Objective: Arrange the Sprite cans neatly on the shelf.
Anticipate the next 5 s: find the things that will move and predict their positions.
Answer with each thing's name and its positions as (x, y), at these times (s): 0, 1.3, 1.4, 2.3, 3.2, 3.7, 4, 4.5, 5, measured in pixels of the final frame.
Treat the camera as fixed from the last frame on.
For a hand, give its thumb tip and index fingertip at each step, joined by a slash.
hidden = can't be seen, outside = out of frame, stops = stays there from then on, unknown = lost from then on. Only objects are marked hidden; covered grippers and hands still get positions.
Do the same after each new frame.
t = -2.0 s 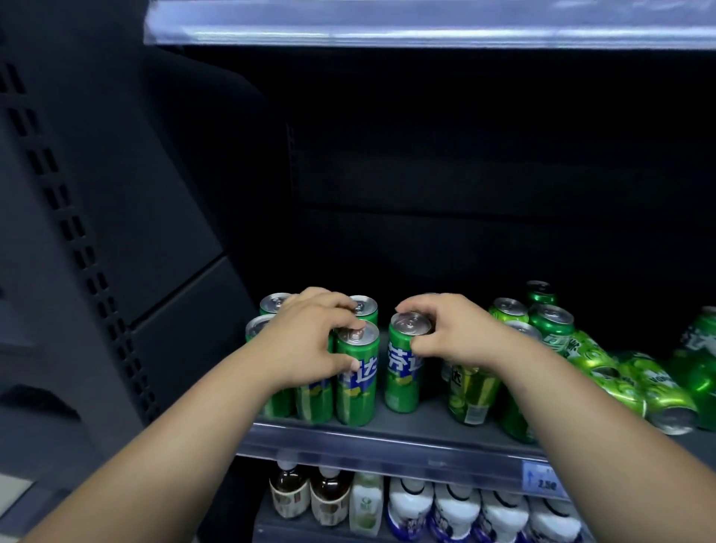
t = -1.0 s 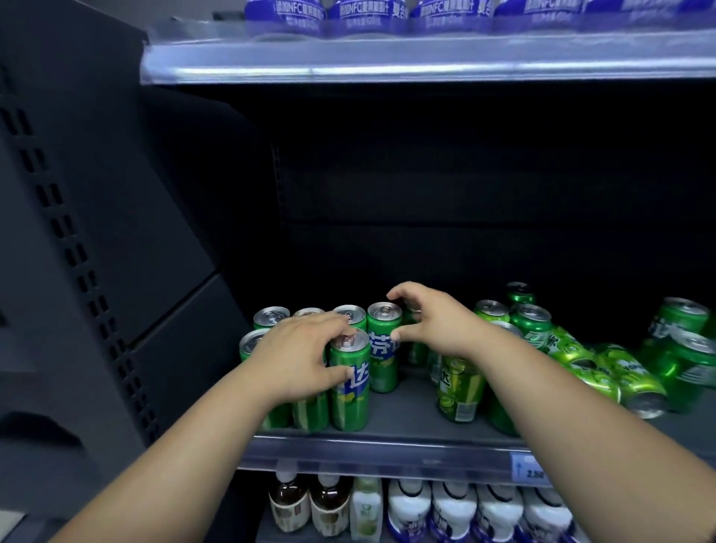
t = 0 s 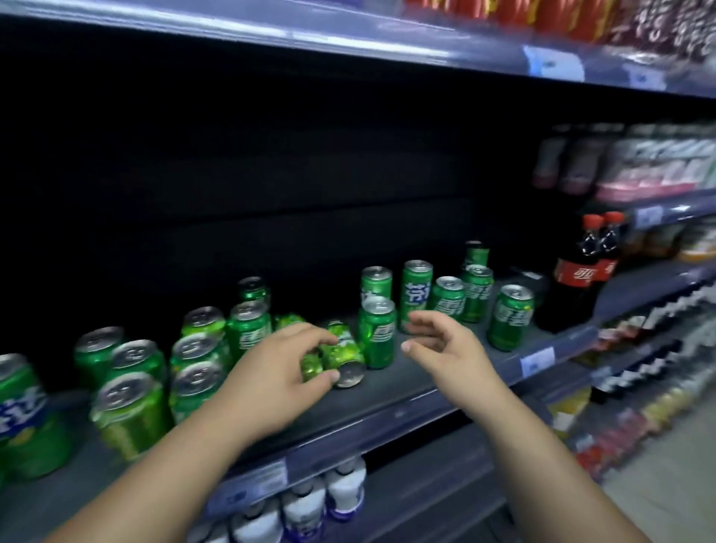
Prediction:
tall green Fanta can: (22, 416) (22, 416) (22, 416) (22, 416) (22, 416) (22, 416) (22, 416) (22, 416) outside
tall green Fanta can: (376, 287) (374, 261) (369, 255) outside outside outside outside outside (8, 475)
tall green Fanta can: (415, 293) (422, 261) (421, 249) outside (59, 402) (70, 401) (57, 409) (30, 424) (30, 424)
left hand: (333, 374)/(333, 345) (387, 269)/(383, 234) (385, 253)/(371, 212) outside outside outside outside outside outside
right hand: (399, 343)/(403, 316) (413, 267)/(417, 236) (407, 253)/(417, 214) outside (48, 392)/(43, 364) (51, 390)/(50, 357) outside outside outside

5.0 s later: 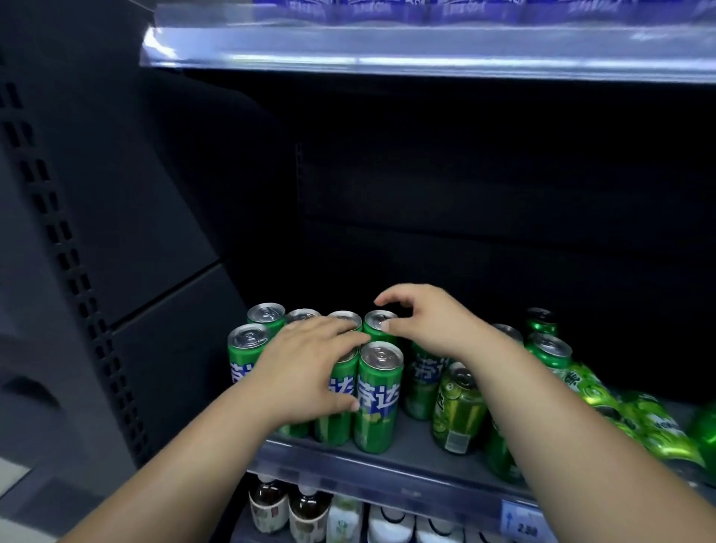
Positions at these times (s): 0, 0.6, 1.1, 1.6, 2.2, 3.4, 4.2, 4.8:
tall green Fanta can: (380, 329) (378, 338) (381, 344) stops
lime green Mirinda can: (459, 409) (459, 409) (459, 409) (459, 409) (459, 409) (459, 409) (499, 409) (578, 425)
green Sprite can: (506, 451) (506, 451) (506, 451) (506, 451) (506, 451) (506, 451) (577, 435) (671, 439)
lime green Mirinda can: (588, 387) (588, 387) (588, 387) (588, 387) (588, 387) (588, 387) (588, 387) (641, 395)
lime green Mirinda can: (660, 431) (660, 431) (660, 431) (660, 431) (660, 431) (660, 431) (660, 431) outside
lime green Mirinda can: (621, 425) (621, 425) (621, 425) (621, 425) (621, 425) (621, 425) (621, 425) (705, 411)
left hand: (363, 403)/(372, 326) (363, 405)/(371, 335) (375, 415)/(372, 326) (382, 396)/(364, 317) (382, 398)/(365, 317) (436, 406)/(431, 344) (516, 433)/(523, 392) (608, 444)/(599, 418)
right hand: (379, 322)/(373, 303) (382, 326)/(375, 331) (405, 362)/(394, 316) (414, 362)/(405, 331) (421, 361)/(426, 342) (500, 409)/(507, 367) (569, 447)/(574, 390) (668, 454)/(665, 396)

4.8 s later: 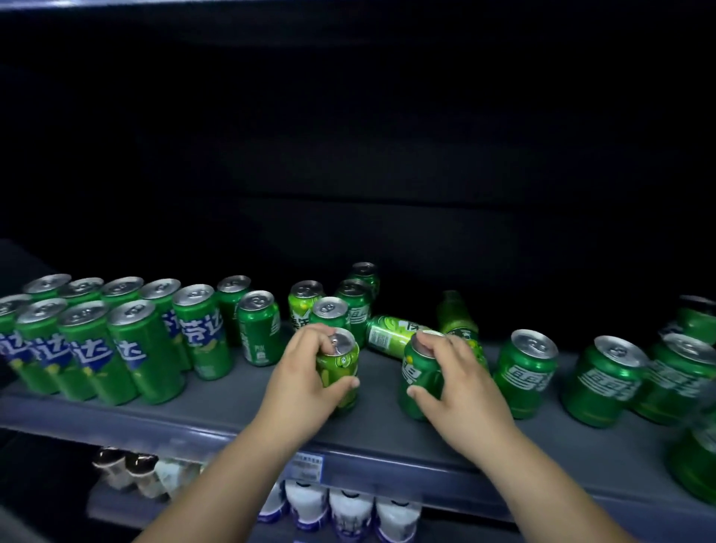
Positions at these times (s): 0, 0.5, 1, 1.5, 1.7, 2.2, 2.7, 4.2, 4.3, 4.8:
lime green Mirinda can: (337, 368) (348, 379) (334, 375) (308, 378) (302, 375) (312, 375) (434, 385) (455, 375) stops
green Sprite can: (422, 375) (422, 374) (396, 383) (355, 382) (352, 381) (361, 385) (517, 419) (230, 368) (222, 370) (213, 374)
lime green Mirinda can: (401, 337) (435, 286) stops
lime green Mirinda can: (456, 316) (521, 311) (521, 311) (521, 311) (521, 311) (521, 311) (521, 311) hidden hidden hidden
lime green Mirinda can: (467, 348) (468, 348) (449, 344) stops
left hand: (354, 383)/(327, 360) (356, 392)/(347, 344) (335, 391)/(331, 335) (299, 390)/(318, 336) (306, 409)/(313, 327) (324, 408)/(320, 333) (446, 421)/(429, 345) (247, 393)/(208, 348) (238, 398)/(200, 349) (226, 420)/(197, 341)
right hand: (409, 389)/(416, 336) (410, 388)/(418, 338) (396, 401)/(397, 342) (345, 405)/(359, 342) (332, 410)/(357, 345) (352, 413)/(368, 344) (493, 439)/(533, 374) (276, 360)/(279, 322) (258, 335)/(259, 300) (223, 293)/(229, 253)

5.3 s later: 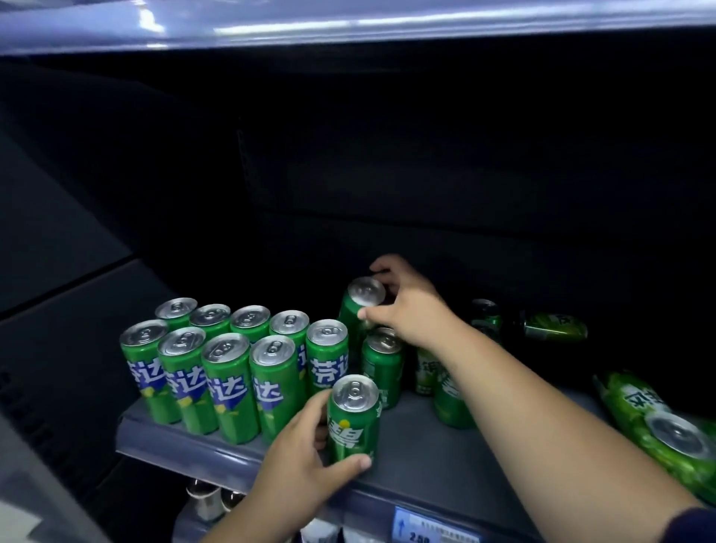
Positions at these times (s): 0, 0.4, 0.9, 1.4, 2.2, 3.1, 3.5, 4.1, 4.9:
green Sprite can: (354, 423) (392, 430) (410, 435) (399, 441) stops
green Sprite can: (360, 312) (474, 383) (473, 457) (461, 455) stops
green Sprite can: (383, 366) (383, 366) (383, 366) (383, 366) (389, 366) (401, 368) (404, 365) (413, 344) (405, 369)
green Sprite can: (453, 394) (453, 394) (453, 394) (453, 394) (467, 372) (462, 374) (464, 371) (481, 343) (468, 366)
left hand: (372, 470)/(351, 393) (407, 480)/(391, 401) (405, 486)/(412, 403) (399, 492)/(401, 412) (403, 378)/(411, 318) (424, 371)/(407, 340) (411, 374)/(419, 340) (432, 326)/(430, 308) (398, 375)/(416, 345)
right hand: (359, 315)/(369, 270) (471, 373)/(484, 332) (460, 482)/(474, 412) (453, 478)/(465, 410) (449, 381)/(462, 351) (455, 381)/(468, 353) (466, 372)/(474, 341) (487, 316)/(492, 290) (474, 359)/(480, 327)

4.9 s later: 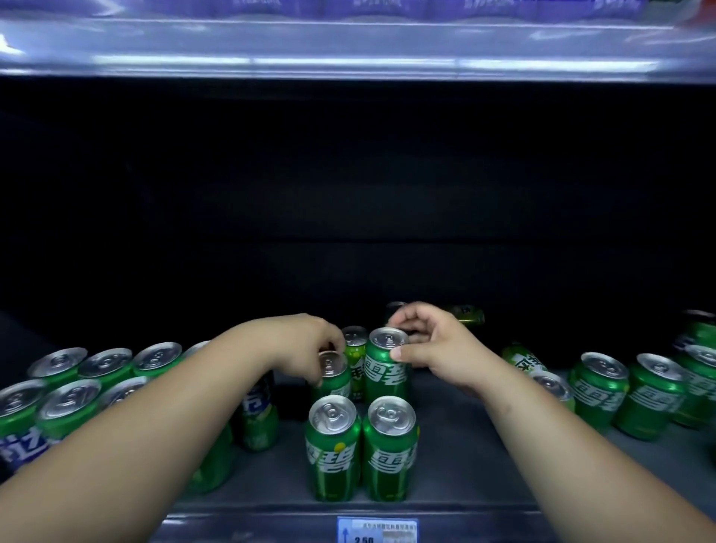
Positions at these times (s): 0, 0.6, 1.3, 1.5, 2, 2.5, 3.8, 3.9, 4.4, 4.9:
lime green Mirinda can: (550, 394) (550, 394) (550, 394) (550, 394) (550, 394) (550, 394) (509, 382) (504, 376) stops
green Sprite can: (387, 364) (390, 364) (387, 380) stops
green Sprite can: (397, 340) (397, 340) (397, 340) (397, 340) (397, 340) (403, 350) (497, 424) (505, 429) (550, 425) (499, 419)
green Sprite can: (596, 391) (596, 391) (596, 391) (596, 391) (596, 391) (596, 391) (596, 391) (596, 391) (595, 388) (587, 412)
left hand: (325, 386)/(340, 353) (337, 378)/(351, 348) (343, 385)/(358, 358) (339, 390)/(357, 364) (376, 344)/(381, 324) (413, 346)/(405, 316) (497, 416)/(504, 381) (504, 420)/(511, 387) (583, 430)/(562, 392) (520, 419)/(503, 384)
right hand: (391, 357)/(393, 326) (393, 351)/(397, 323) (391, 381)/(384, 357) (394, 387)/(384, 361) (428, 356)/(425, 333) (426, 350)/(428, 322) (505, 389)/(512, 339) (509, 394)/(527, 333) (586, 409)/(622, 363) (582, 430)/(596, 379)

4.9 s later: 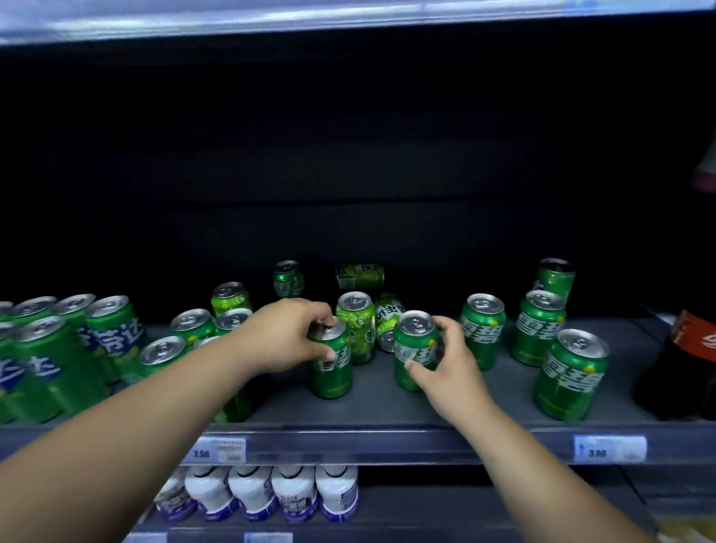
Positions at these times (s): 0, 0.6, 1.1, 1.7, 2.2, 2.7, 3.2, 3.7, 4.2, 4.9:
green Sprite can: (330, 357) (278, 352) (278, 330) (283, 330) (278, 334) (278, 334) (278, 334) hidden hidden hidden
green Sprite can: (415, 350) (299, 378) (265, 381) (257, 381) (267, 379) stops
green Sprite can: (481, 330) (481, 330) (481, 330) (481, 330) (481, 330) (484, 330) (417, 355) (322, 347) (314, 357) (313, 342)
green Sprite can: (571, 374) (571, 374) (571, 374) (571, 374) (571, 374) (568, 374) (489, 367) (385, 349) (378, 350) (359, 345)
left hand: (335, 354)/(331, 326) (275, 340)/(280, 325) (269, 321)/(275, 321) (274, 317)/(289, 313) (435, 378)/(450, 340) (498, 335)/(476, 287) (426, 347)/(410, 318) (336, 337)/(319, 307) (316, 363)/(319, 308) (322, 349)/(314, 311)
right hand: (403, 366)/(425, 321) (289, 402)/(310, 347) (251, 402)/(278, 349) (245, 396)/(280, 341) (515, 381)/(537, 358) (557, 380)/(585, 333) (482, 376)/(505, 323) (375, 357)/(392, 306) (369, 372)/(382, 317) (366, 364)/(359, 313)

